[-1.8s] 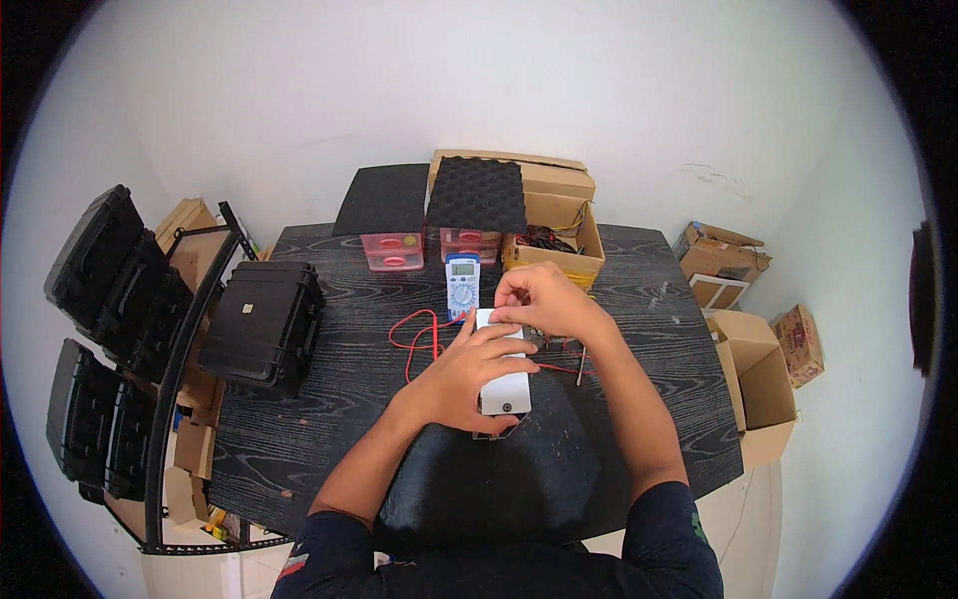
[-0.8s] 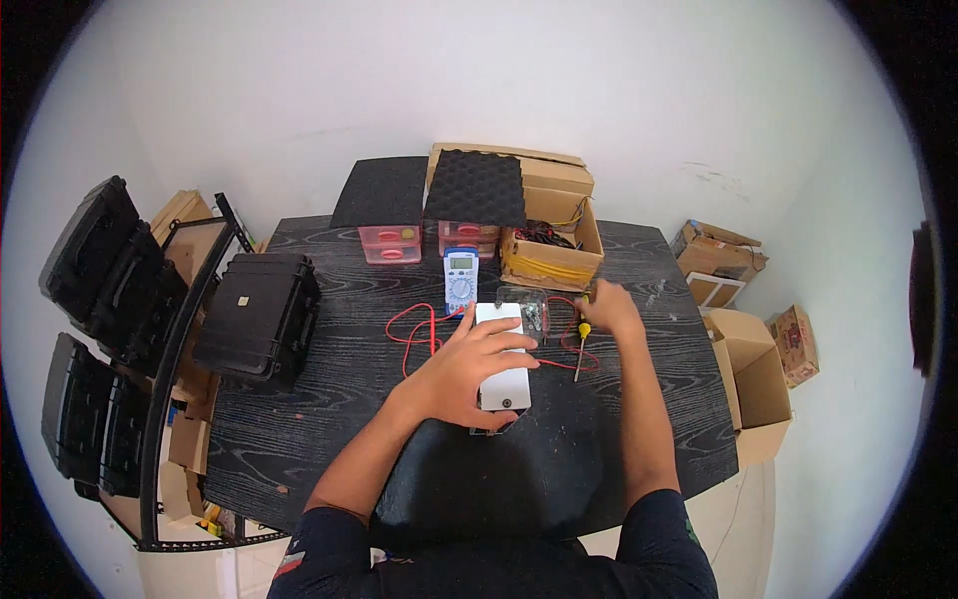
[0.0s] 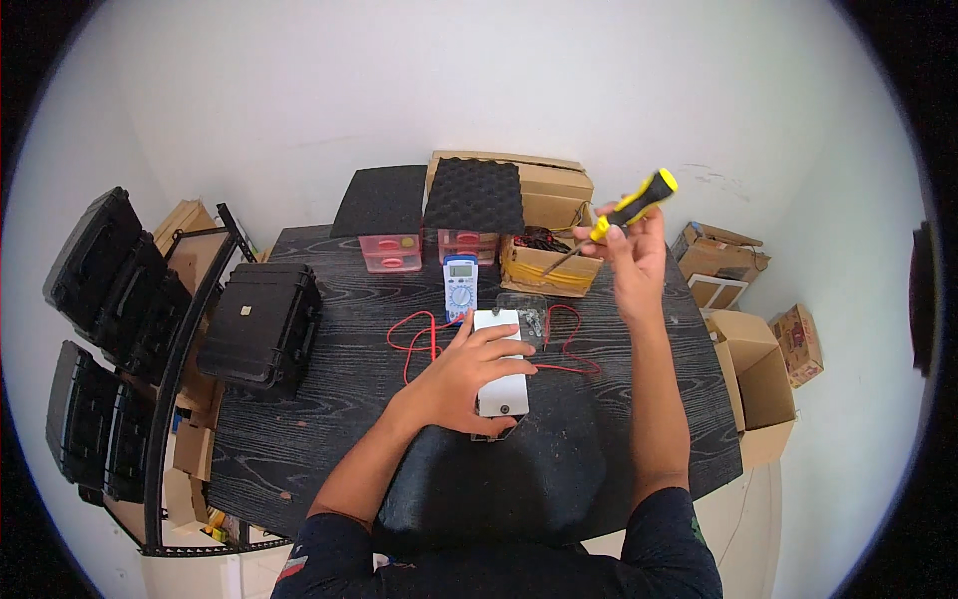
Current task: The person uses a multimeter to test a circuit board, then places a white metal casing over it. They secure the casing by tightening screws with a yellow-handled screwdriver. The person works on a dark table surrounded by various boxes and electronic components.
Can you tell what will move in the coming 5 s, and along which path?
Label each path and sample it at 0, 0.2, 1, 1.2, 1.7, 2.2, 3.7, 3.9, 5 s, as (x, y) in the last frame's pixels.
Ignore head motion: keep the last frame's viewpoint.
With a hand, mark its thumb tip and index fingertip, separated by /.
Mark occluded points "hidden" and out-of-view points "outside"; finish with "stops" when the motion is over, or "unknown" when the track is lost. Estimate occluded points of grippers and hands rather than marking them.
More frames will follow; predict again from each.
yellow and black screwdriver: (615, 220) (562, 204) (517, 215) (512, 217) (511, 222) (527, 227) (521, 224) (516, 226) (519, 218)
right hand: (608, 225)/(618, 196) (560, 216)/(565, 178) (516, 231)/(517, 188) (509, 235)/(512, 189) (495, 249)/(496, 223) (500, 243)/(500, 219) (505, 245)/(508, 218) stops

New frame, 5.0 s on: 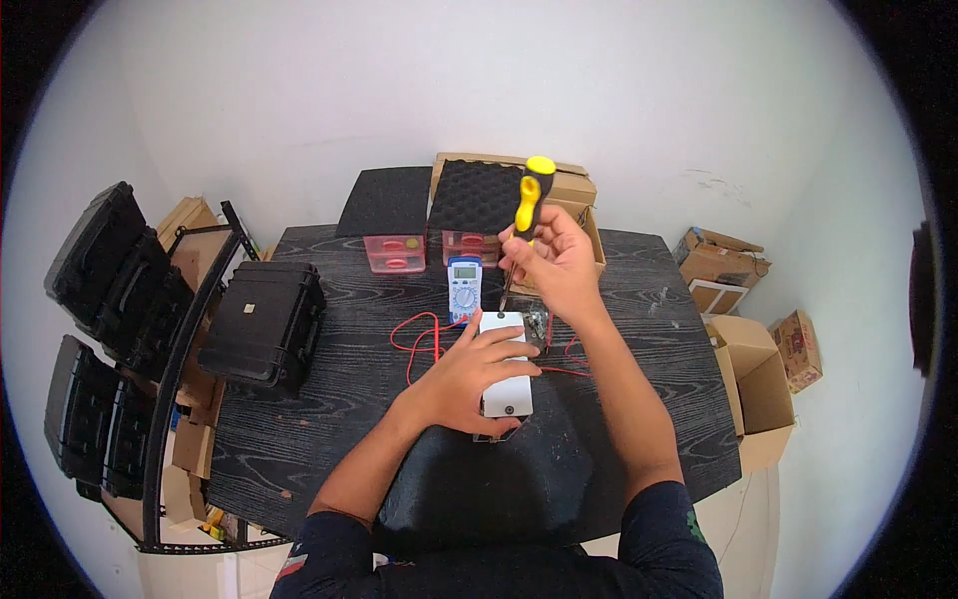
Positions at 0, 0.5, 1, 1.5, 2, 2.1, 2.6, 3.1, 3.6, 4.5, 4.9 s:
yellow and black screwdriver: (525, 222) (573, 325) (562, 348) (549, 349) (548, 346) (529, 335) (529, 333) (534, 335) (556, 342) (531, 339) (591, 283)
left hand: (510, 424)/(536, 375) (515, 421)/(533, 373) (517, 419)/(531, 371) (513, 421)/(536, 360) (516, 423)/(535, 350) (514, 424)/(534, 356) (511, 425)/(529, 381) (512, 421)/(534, 370) (513, 422)/(535, 367) (512, 422)/(532, 376) (511, 420)/(538, 372)
right hand: (509, 242)/(516, 221) (568, 348)/(547, 312) (536, 390)/(533, 335) (515, 392)/(517, 325) (512, 392)/(512, 319) (521, 395)/(513, 321) (524, 372)/(504, 321) (522, 377)/(511, 321) (525, 372)/(517, 331) (522, 371)/(514, 331) (585, 291)/(586, 283)

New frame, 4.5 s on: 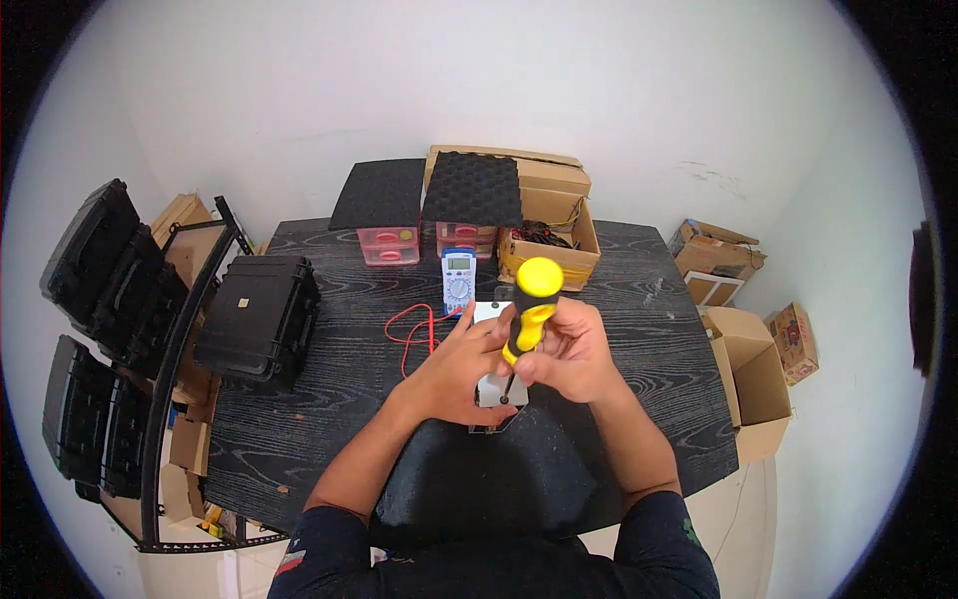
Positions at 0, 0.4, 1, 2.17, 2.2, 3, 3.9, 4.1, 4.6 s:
white metal casing: (500, 356) (502, 356) (501, 357) (497, 398) (497, 398) (495, 406) (498, 368) stops
yellow and black screwdriver: (525, 326) (585, 273) (607, 353) stops
left hand: (508, 413)/(527, 366) (506, 411)/(534, 362) (513, 412)/(531, 329) (498, 443)/(523, 352) (498, 444)/(524, 352) (512, 425)/(519, 328) (480, 454)/(528, 390) (487, 456)/(529, 393) (513, 437)/(533, 393)
right hand: (516, 360)/(508, 320) (580, 281)/(581, 273) (608, 348)/(618, 347) (554, 358)/(544, 362) (554, 359)/(545, 362) (502, 456)/(479, 377) (499, 438)/(521, 324) (501, 438)/(519, 326) (599, 340)/(614, 327)

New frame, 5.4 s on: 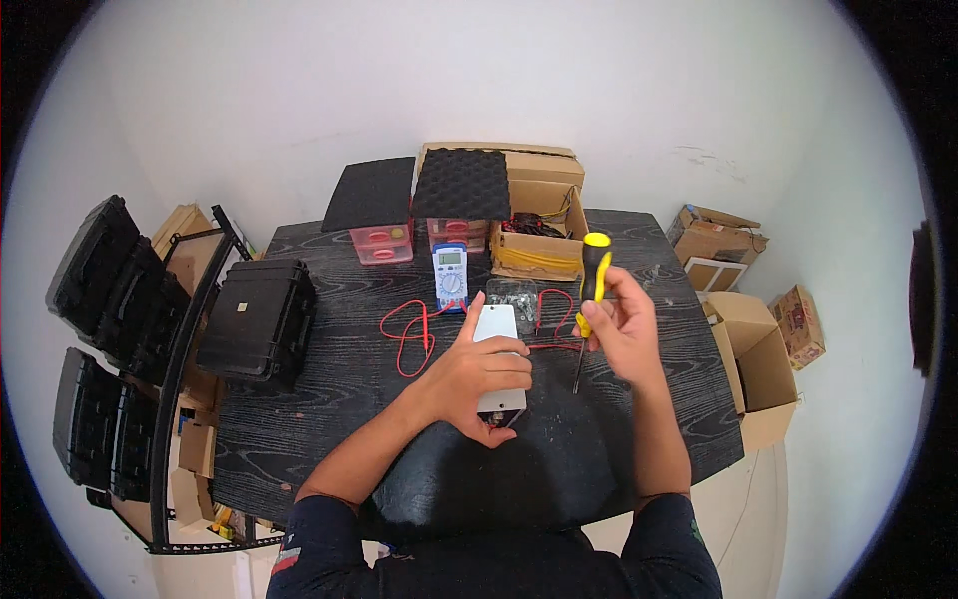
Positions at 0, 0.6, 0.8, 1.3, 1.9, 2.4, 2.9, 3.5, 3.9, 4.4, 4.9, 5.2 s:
yellow and black screwdriver: (590, 299) (560, 322) (555, 325) stops
small dark screw: hidden hidden hidden hidden (507, 372) (493, 405) stops
small dark screw: hidden hidden hidden hidden hidden hidden hidden hidden hidden hidden (512, 277) (495, 297)
left hand: (507, 432)/(526, 389) (503, 427)/(524, 390) (501, 427)/(522, 390) (499, 426)/(520, 389) (505, 435)/(521, 390) (507, 439)/(524, 386) (507, 439)/(527, 385) (506, 439)/(525, 387) (501, 441)/(528, 382) (474, 303)/(516, 311) (460, 262)/(513, 315) (450, 259)/(512, 306)
right hand: (583, 303)/(584, 273) (553, 317)/(564, 286) (550, 314)/(560, 291) (518, 297)/(521, 296) (523, 374)/(512, 359) (507, 420)/(499, 405) (505, 420)/(505, 402) (499, 422)/(502, 403) (513, 331)/(524, 330) (524, 298)/(526, 297) (512, 285)/(513, 276) (501, 301)/(502, 292)

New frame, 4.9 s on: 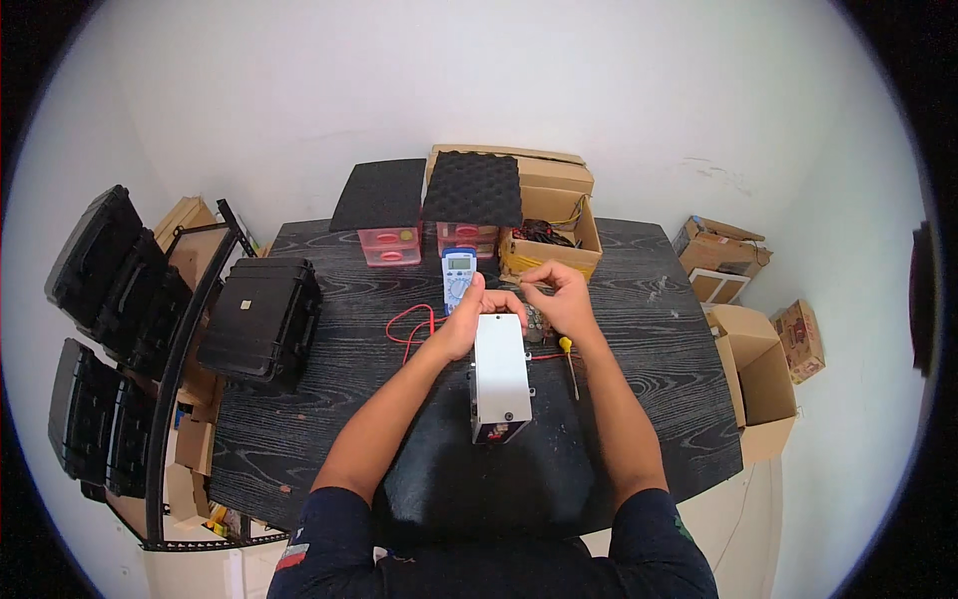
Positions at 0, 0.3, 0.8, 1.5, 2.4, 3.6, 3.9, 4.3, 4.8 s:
white metal casing: (501, 373) (497, 373) (498, 372) (500, 373) (521, 371) stops
yellow and black screwdriver: (566, 343) (566, 343) (566, 343) (566, 343) (563, 337) (593, 240) (592, 243) (581, 235) (575, 231)
small dark screw: (521, 285) (505, 305) (493, 315) hidden (517, 314) stops
left hand: (471, 269)/(521, 323) (461, 265)/(521, 315) (463, 267)/(525, 308) (465, 266)/(524, 308) (527, 428)/(551, 386) (526, 422)/(551, 386) unknown
right hand: (521, 292)/(522, 284) (511, 309)/(513, 300) (502, 323)/(500, 314) (493, 323)/(500, 308) (557, 316)/(569, 303) (588, 237)/(597, 191) (564, 239)/(573, 201) (551, 240)/(548, 213) (543, 238)/(555, 218)

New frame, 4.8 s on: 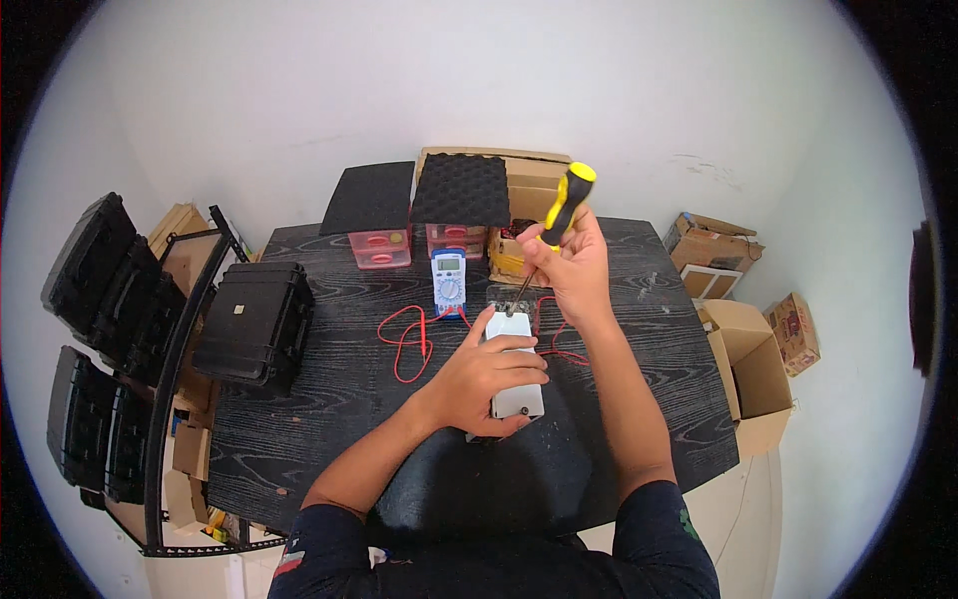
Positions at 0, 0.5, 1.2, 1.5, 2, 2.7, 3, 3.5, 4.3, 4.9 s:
yellow and black screwdriver: (555, 226) (559, 231) (553, 227) (553, 228) (554, 228) (555, 227) (559, 233) (617, 270) (620, 367) (619, 375)
right hand: (530, 236)/(542, 217) (540, 235)/(547, 226) (538, 243)/(542, 222) (537, 241)/(533, 219) (541, 249)/(534, 215) (540, 251)/(539, 220) (539, 250)/(549, 223) (613, 280)/(604, 248) (601, 392)/(603, 345) (588, 403)/(606, 348)

